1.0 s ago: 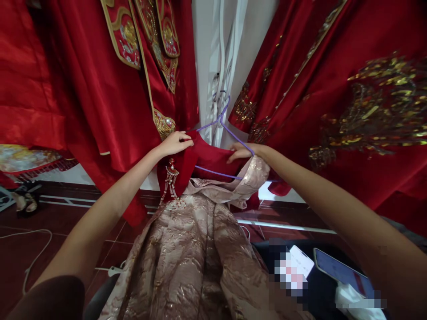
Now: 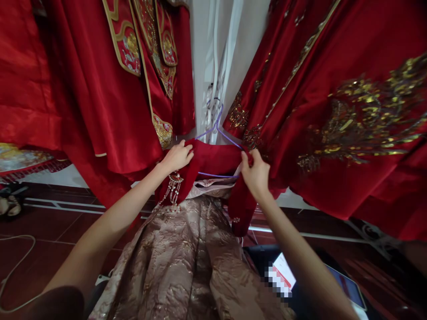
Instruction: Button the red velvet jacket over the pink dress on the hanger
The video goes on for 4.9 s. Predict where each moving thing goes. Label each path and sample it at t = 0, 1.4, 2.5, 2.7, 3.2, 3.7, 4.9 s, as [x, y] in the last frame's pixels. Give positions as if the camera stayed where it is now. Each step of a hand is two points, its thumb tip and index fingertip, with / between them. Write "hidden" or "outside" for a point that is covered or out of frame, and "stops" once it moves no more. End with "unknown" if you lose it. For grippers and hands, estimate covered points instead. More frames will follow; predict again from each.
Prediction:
red velvet jacket: [212, 163] [212, 171] [210, 171] [211, 171] [211, 174] stops
left hand: [192, 153]/[191, 152] [205, 181]/[207, 178] [204, 180]/[210, 177] [208, 185]/[213, 176] [181, 186]/[180, 180] [184, 182]/[182, 177] [190, 210]/[188, 193]
right hand: [242, 155]/[242, 159] [211, 178]/[209, 172] [228, 195]/[225, 175] [235, 194]/[234, 186] [194, 193]/[192, 185] [189, 180]/[186, 174] [200, 202]/[197, 200]

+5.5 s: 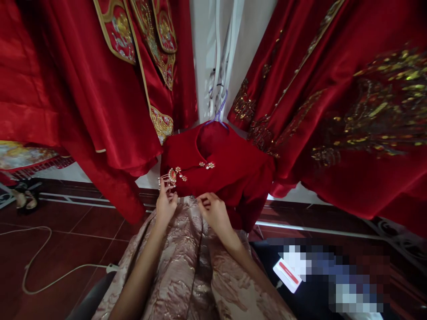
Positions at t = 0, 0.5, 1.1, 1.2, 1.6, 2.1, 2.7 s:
left hand: [177, 194]/[163, 178] [184, 187]/[164, 171] [174, 192]/[169, 184] [174, 193]/[168, 184] [179, 206]/[172, 195] [183, 208]/[182, 202] [184, 208]/[184, 201]
right hand: [200, 202]/[198, 199] [199, 201]/[201, 193] [200, 201]/[201, 199] [200, 201]/[201, 198] [205, 194]/[205, 194] [190, 205]/[189, 202] [189, 201]/[186, 200]

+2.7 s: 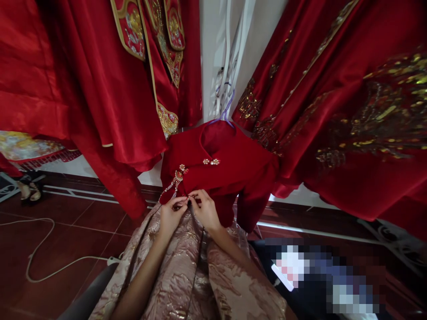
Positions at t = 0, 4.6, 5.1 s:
left hand: [187, 204]/[187, 198] [173, 205]/[173, 202] [173, 205]/[173, 202]

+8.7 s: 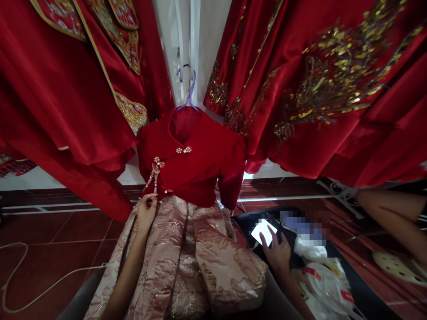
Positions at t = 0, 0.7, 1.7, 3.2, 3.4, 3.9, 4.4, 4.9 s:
left hand: [156, 199]/[156, 196] [156, 198]/[156, 196] [156, 199]/[156, 196] [156, 198]/[157, 196] [156, 199]/[157, 196] [162, 198]/[162, 193] [169, 194]/[166, 188] [170, 192]/[170, 188]

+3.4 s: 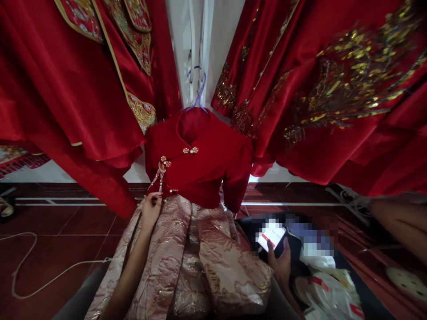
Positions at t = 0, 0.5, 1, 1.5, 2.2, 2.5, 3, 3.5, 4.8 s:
left hand: [161, 197]/[161, 194] [167, 197]/[167, 192] [174, 193]/[171, 188] [175, 191]/[175, 187] [172, 190]/[170, 188] [171, 190]/[169, 188] [165, 176]/[169, 177] [174, 164]/[172, 167] [173, 137]/[177, 123]

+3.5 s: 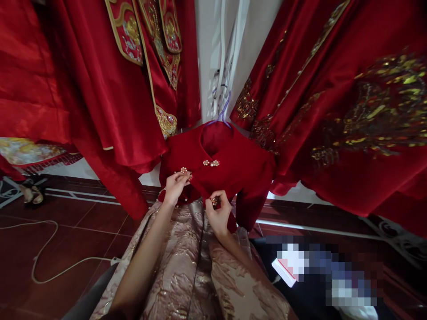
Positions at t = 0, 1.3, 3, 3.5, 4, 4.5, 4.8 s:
red velvet jacket: [216, 167] [227, 178] hidden [164, 190] stops
pink brocade dress: [202, 258] [202, 258] hidden [203, 245] [201, 245] [200, 244] [198, 239]
left hand: [191, 174]/[189, 176] [193, 148]/[198, 135] unknown
right hand: [210, 199]/[212, 199] [218, 149]/[210, 146] unknown

